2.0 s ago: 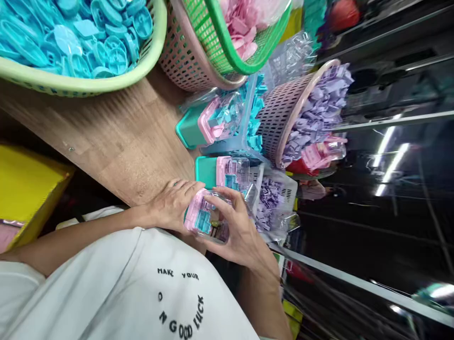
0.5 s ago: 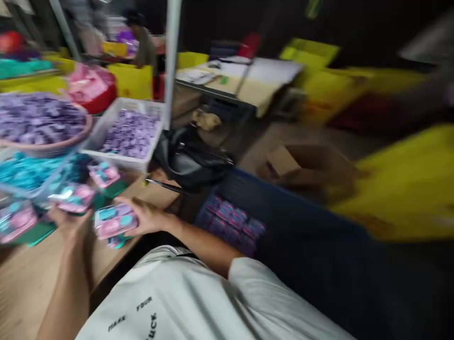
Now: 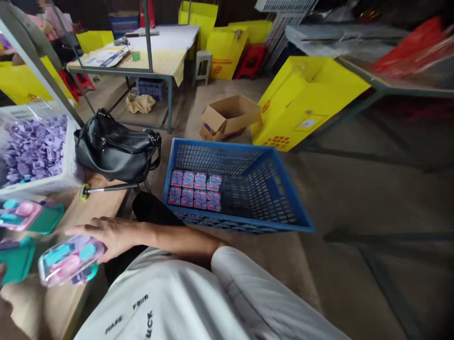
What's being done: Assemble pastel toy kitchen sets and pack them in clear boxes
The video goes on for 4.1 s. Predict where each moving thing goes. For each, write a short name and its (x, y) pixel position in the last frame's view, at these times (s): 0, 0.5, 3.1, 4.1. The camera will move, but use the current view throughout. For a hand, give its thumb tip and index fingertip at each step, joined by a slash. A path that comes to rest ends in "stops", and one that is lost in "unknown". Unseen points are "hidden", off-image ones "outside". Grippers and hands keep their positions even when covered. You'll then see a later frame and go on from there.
pink and teal toy kitchen set with clear cover: (71, 261) (201, 185) (185, 161) (185, 161)
pink and teal toy kitchen set with clear cover: hidden (175, 201) (191, 167) (201, 161)
right hand: (97, 257)/(70, 235) (205, 196)/(205, 175) (185, 162)/(186, 159) (198, 164)/(204, 158)

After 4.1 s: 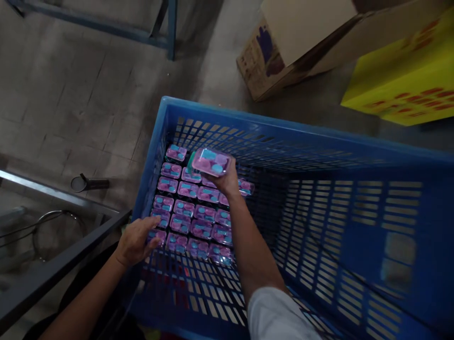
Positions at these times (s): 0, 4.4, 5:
pink and teal toy kitchen set with clear cover: (211, 162) (195, 159) (195, 159)
pink and teal toy kitchen set with clear cover: hidden outside (236, 165)
right hand: (202, 175)/(218, 156) outside (238, 177)/(244, 157)

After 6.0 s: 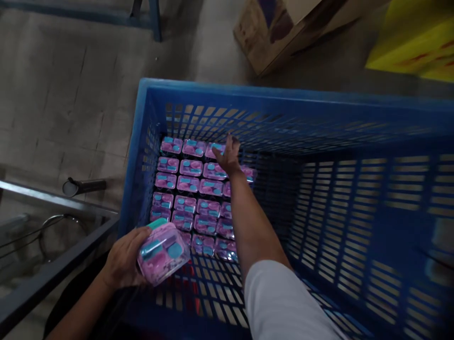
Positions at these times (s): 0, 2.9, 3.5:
pink and teal toy kitchen set with clear cover: (163, 253) (240, 159) (240, 159)
large blue plastic crate: (284, 217) (284, 217) (272, 216)
left hand: (156, 265)/(149, 230) (161, 263)/(156, 240) (122, 278)/(114, 256)

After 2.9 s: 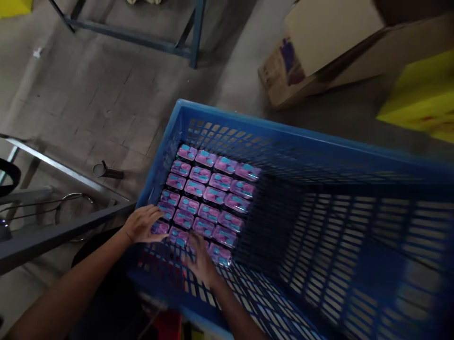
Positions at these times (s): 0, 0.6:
large blue plastic crate: (291, 231) (272, 232)
left hand: (170, 233)/(168, 216) (136, 240)/(132, 223)

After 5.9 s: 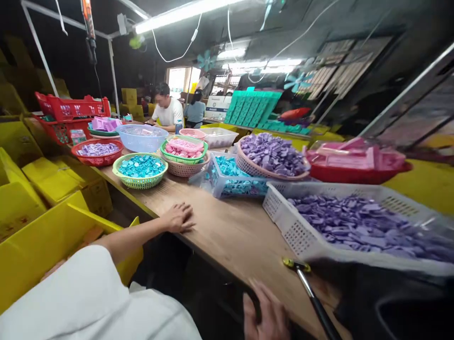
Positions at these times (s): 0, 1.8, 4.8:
left hand: (199, 229)/(202, 217) (193, 208)/(194, 190) (118, 239)/(116, 243)

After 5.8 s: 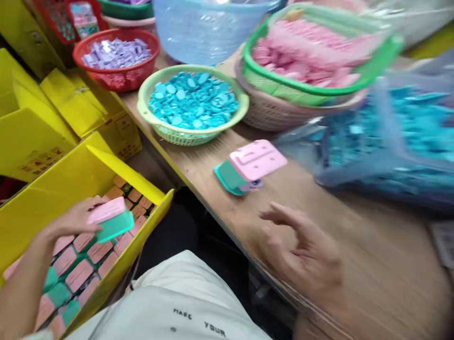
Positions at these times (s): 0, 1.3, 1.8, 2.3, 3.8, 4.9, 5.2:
teal toy kitchen body with pink top: (250, 167) (289, 164) hidden hidden (311, 155) stops
teal toy kitchen body with pink top: (111, 219) (258, 149) (253, 149) stops
teal toy kitchen body with pink top: hidden hidden hidden (107, 223) (371, 227) (423, 223) outside
teal toy kitchen body with pink top: hidden hidden hidden hidden hidden (368, 308) outside
left hand: (103, 224)/(109, 202) (236, 157)/(283, 136) (244, 160)/(272, 153) (113, 219)/(109, 214) unknown
right hand: (261, 229)/(268, 205) (276, 179)/(333, 151) unknown

